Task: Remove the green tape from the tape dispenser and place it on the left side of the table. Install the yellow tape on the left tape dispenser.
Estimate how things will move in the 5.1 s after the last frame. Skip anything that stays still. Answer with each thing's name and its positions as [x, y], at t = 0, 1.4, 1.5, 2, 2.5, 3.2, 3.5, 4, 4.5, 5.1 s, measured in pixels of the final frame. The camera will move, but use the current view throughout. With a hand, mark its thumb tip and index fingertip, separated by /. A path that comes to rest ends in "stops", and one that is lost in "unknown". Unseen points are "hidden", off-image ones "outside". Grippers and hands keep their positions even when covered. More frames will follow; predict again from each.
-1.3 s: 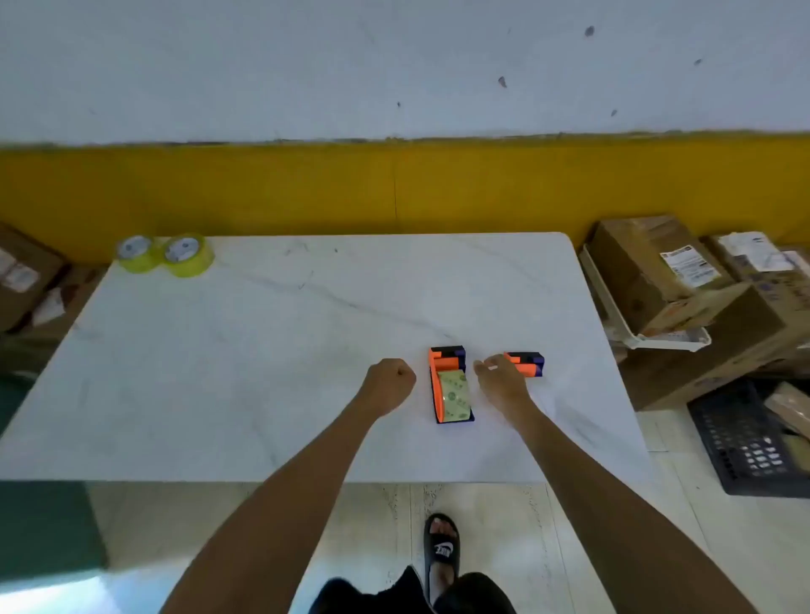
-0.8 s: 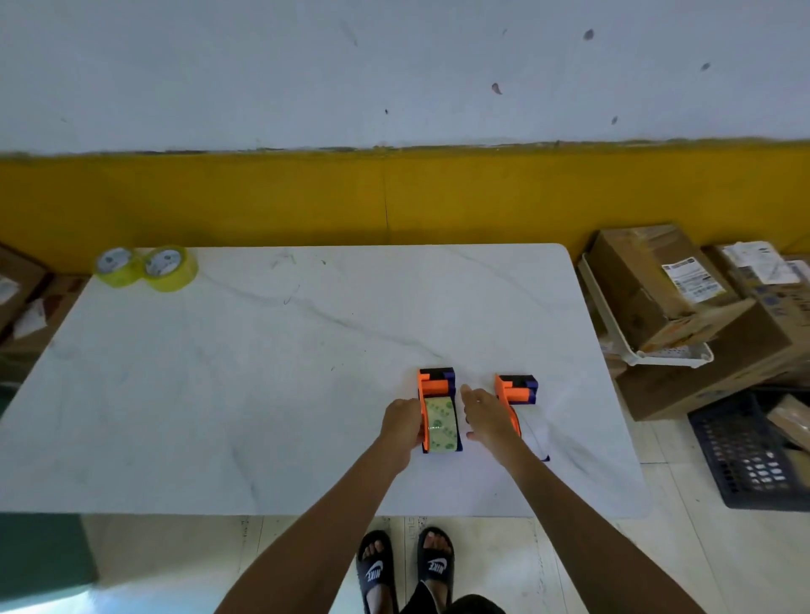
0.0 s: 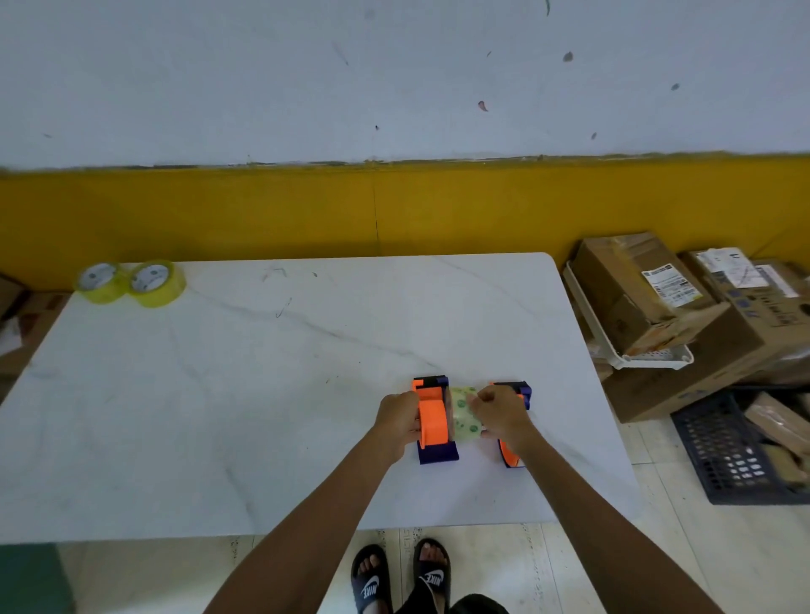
green patterned tape roll: [466, 414] [210, 342] [163, 348] [86, 350] [143, 298] [211, 282] stops
yellow tape roll: [156, 282] [156, 282] [156, 282] [156, 282] [156, 282] [156, 282] [156, 282] [157, 280] [157, 249] [285, 300]
left hand: [417, 407]/[433, 404] [179, 344]/[196, 350] [123, 353]/[147, 356] [35, 349]/[63, 346] [122, 288]/[129, 287] [195, 293]/[207, 287] [164, 290]/[169, 280] [143, 297]/[152, 294] [132, 244]/[141, 248] [265, 285]/[278, 294]
right hand: [472, 401]/[477, 417] [201, 323]/[208, 335] [146, 330]/[154, 343] [53, 343]/[51, 348] [134, 281]/[137, 293] [224, 278]/[223, 283] [222, 277]/[218, 280] [221, 277]/[215, 285] [152, 234]/[159, 249] [275, 288]/[271, 302]

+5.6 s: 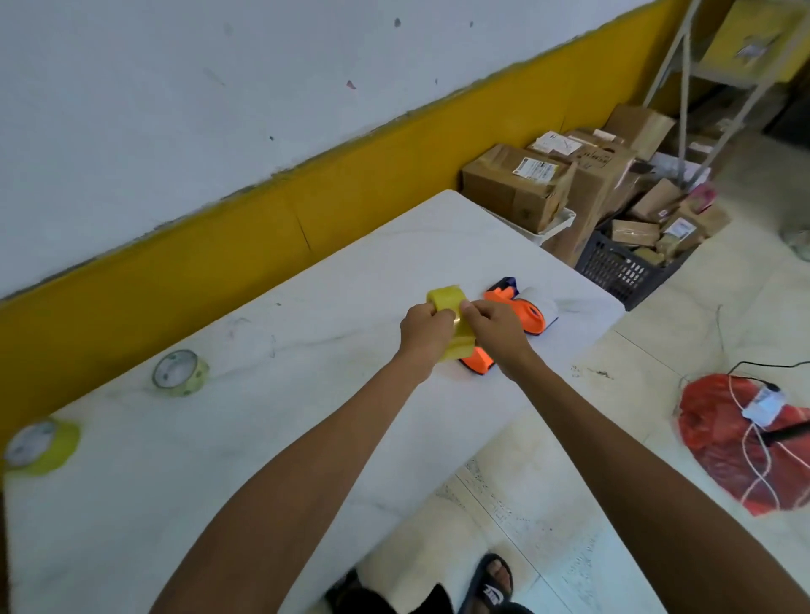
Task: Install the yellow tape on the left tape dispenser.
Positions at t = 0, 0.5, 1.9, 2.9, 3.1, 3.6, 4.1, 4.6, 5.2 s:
yellow tape roll: [452, 322] [487, 306] [499, 312] [479, 334] [477, 337] [477, 337] [475, 339] [477, 340] [465, 338]
orange and blue tape dispenser: [478, 358] [478, 358] [462, 348] [464, 345] [464, 346] [464, 340] [464, 339] [464, 342] [456, 330]
left hand: [448, 317]/[455, 321] [486, 297]/[489, 304] [474, 336]/[472, 332] [474, 328]/[475, 340] [473, 329]/[475, 341] [465, 311]/[475, 336] [460, 320]/[470, 342] [483, 320]/[464, 352] [482, 341]/[461, 348]
right hand: [465, 302]/[478, 328] [494, 282]/[515, 302] [494, 298]/[522, 296] [470, 301]/[471, 309] [460, 313]/[459, 324] [452, 319]/[460, 320] [454, 311]/[458, 315] [431, 287]/[435, 287] [438, 289]/[441, 287]

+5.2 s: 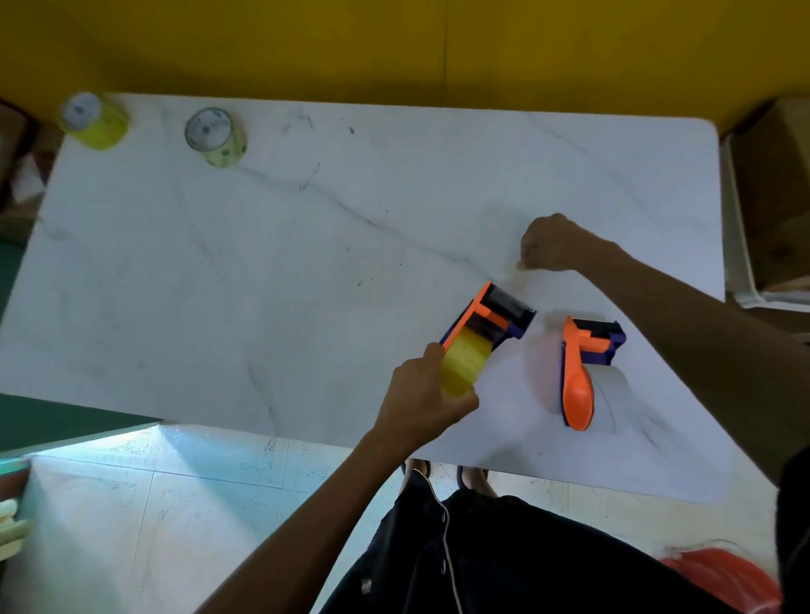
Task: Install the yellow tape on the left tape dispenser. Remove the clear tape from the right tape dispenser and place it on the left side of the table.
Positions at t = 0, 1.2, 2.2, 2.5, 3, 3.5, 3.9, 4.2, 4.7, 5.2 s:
clear tape roll: [609, 399] [609, 399] [609, 399] [609, 399] [609, 399] [609, 399] [613, 401] [634, 403] [695, 389] [560, 296]
orange and blue tape dispenser: [585, 371] [585, 371] [585, 371] [585, 371] [585, 371] [585, 371] [592, 375] [606, 380] [619, 385] [612, 399]
left hand: [473, 388]/[447, 369] [495, 333]/[465, 354] [498, 258]/[454, 228] [537, 72]/[502, 37] [621, 231]/[605, 206] [588, 354]/[590, 369] [575, 379]/[581, 382] [587, 380]/[587, 375] [589, 372]/[594, 370] [514, 265]/[528, 284]
right hand: [520, 265]/[528, 266] [487, 365]/[463, 352] [529, 289]/[517, 287] [626, 149]/[599, 155] [696, 262]/[666, 264] [633, 360]/[624, 365] [621, 362]/[614, 367] [653, 360]/[645, 360] [731, 352]/[724, 346] [580, 246]/[573, 243]

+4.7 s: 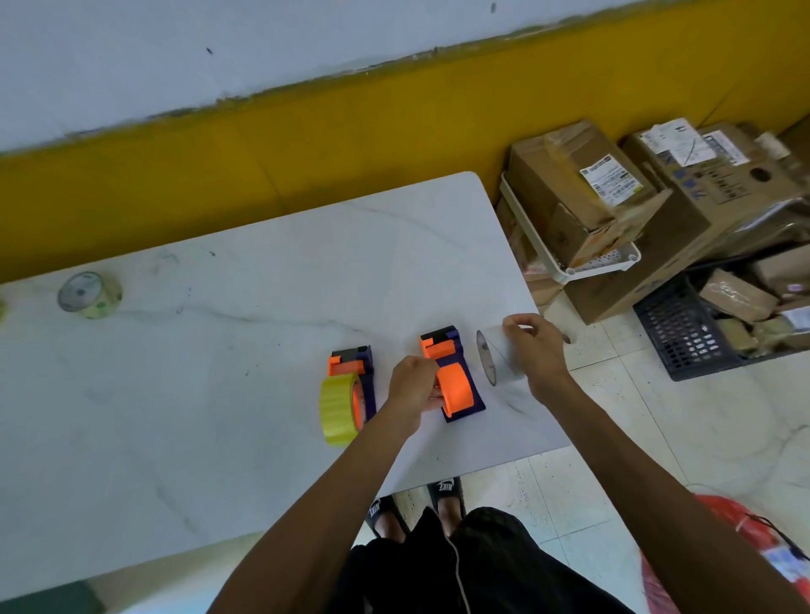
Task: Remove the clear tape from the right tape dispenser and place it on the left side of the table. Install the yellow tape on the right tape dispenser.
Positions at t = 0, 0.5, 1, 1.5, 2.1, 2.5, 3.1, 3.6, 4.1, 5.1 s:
yellow tape roll: outside outside outside outside outside outside outside outside outside [198, 397]
clear tape roll: [500, 354] [360, 323] [68, 437] outside outside outside [16, 314] stops
orange and blue tape dispenser: [451, 373] [430, 391] stops
left hand: [433, 372]/[442, 370] [317, 313]/[336, 323] [29, 441]/[58, 451] outside outside outside [20, 321]/[32, 321] outside outside [158, 391]/[172, 403]
right hand: [508, 319]/[505, 317] [358, 284]/[354, 284] [38, 405]/[40, 399] outside outside outside [18, 315]/[25, 312] [10, 306]/[4, 308] outside [182, 400]/[187, 418]

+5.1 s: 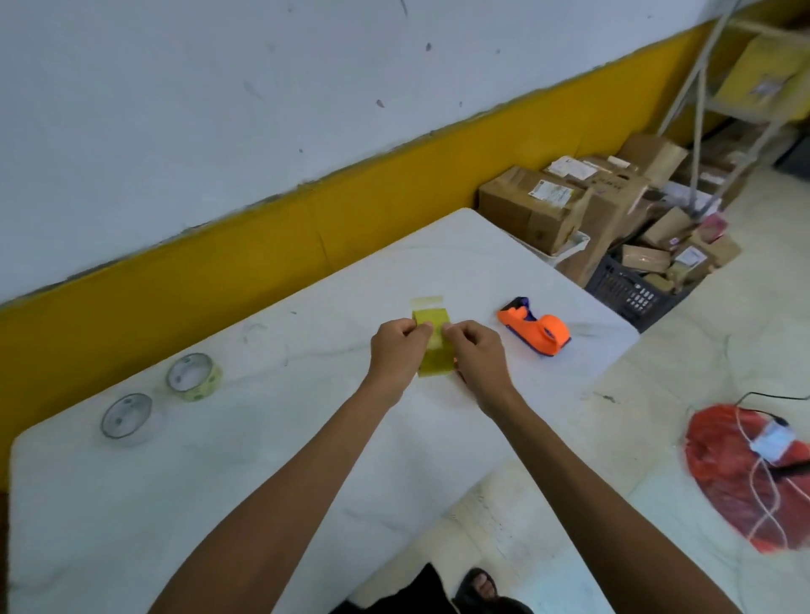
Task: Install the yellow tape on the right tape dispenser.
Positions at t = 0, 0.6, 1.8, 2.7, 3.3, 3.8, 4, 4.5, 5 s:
yellow tape roll: [433, 342] [547, 306] [569, 309] [551, 324] [548, 327] [541, 324] [537, 327] [549, 336] [552, 326]
orange and blue tape dispenser: [534, 328] [534, 328] [557, 303] [553, 304] [547, 304] [541, 302] [539, 303] [543, 315] [549, 295]
left hand: [430, 324]/[423, 347] [544, 291]/[547, 301] [557, 329]/[570, 327] [548, 311]/[561, 326] [538, 306]/[553, 327] [546, 303]/[548, 330] [557, 301]/[540, 332] [569, 323]/[543, 344] [569, 325]/[552, 326]
right hand: [447, 326]/[444, 347] [561, 287]/[562, 309] [573, 291]/[581, 301] [527, 297]/[520, 298] [526, 309]/[531, 312] [525, 309]/[539, 294] [520, 299]/[522, 303] [505, 267]/[508, 270] [522, 279]/[526, 280]

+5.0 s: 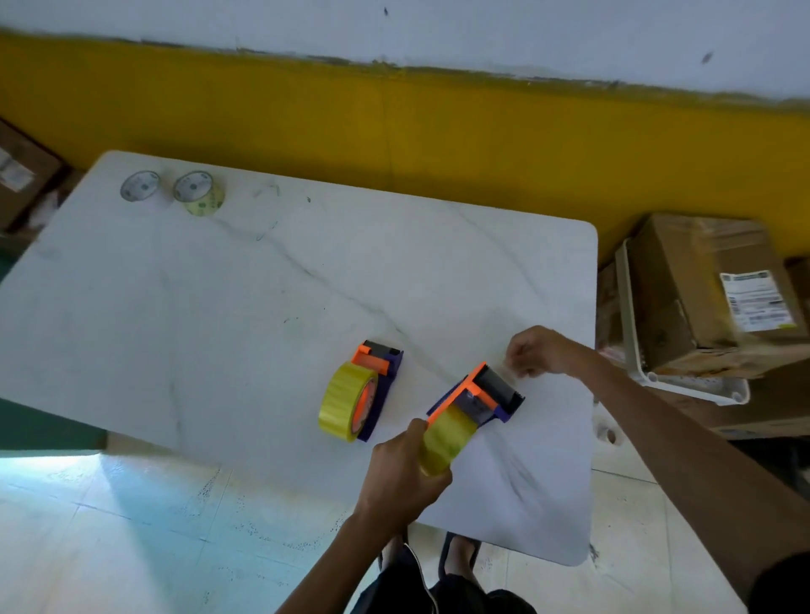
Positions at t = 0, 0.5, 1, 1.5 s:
yellow tape roll: [445, 439] [485, 352] [470, 391] [465, 401]
orange and blue tape dispenser: [468, 409] [512, 308] [472, 372] [470, 391]
left hand: [447, 461]/[432, 439] [512, 376]/[472, 368] [499, 372]/[464, 394] [485, 403]/[454, 406]
right hand: [513, 361]/[512, 366] [514, 298]/[482, 296] [498, 393]/[464, 390] [494, 444]/[457, 464]

